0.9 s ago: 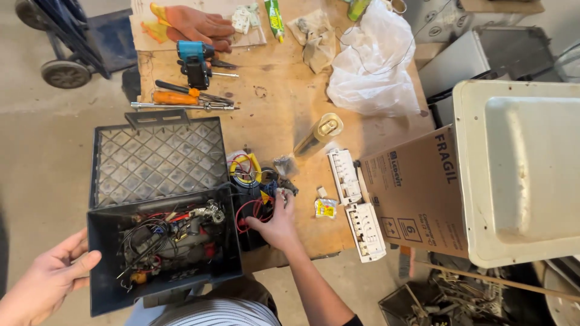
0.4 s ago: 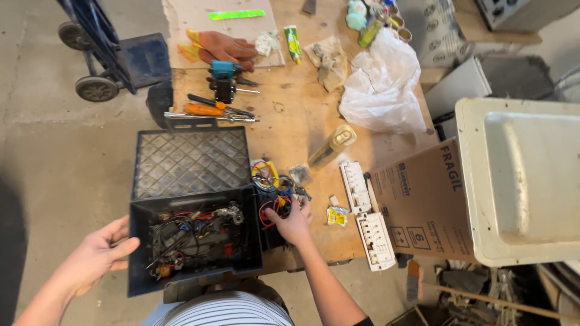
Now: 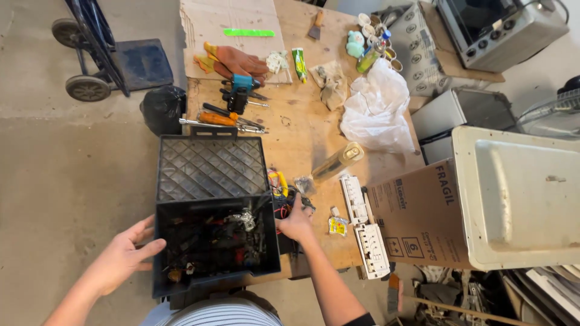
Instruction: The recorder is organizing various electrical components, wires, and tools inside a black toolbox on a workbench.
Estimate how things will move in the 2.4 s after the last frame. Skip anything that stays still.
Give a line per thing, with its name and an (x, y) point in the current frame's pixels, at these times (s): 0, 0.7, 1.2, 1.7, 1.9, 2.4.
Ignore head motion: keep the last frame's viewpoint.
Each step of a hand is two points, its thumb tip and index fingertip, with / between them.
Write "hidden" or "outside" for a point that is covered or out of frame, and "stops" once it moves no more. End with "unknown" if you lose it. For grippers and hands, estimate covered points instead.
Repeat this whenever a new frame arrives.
black plastic toolbox: (216, 208) (214, 201) (215, 198) (212, 205) (203, 222) (203, 225)
yellow and black clamp meter with red leads: (283, 199) (287, 193) (284, 191) (278, 190) (193, 217) (177, 237)
left hand: (164, 240)/(157, 216) (165, 231)/(156, 210) (166, 228)/(157, 204) (163, 236)/(156, 207) (146, 245)/(139, 210) (139, 257)/(133, 241)
right hand: (272, 222)/(303, 194) (288, 206)/(297, 197) (275, 210)/(298, 182) (293, 216)/(290, 171) (232, 235)/(209, 198) (218, 249)/(202, 218)

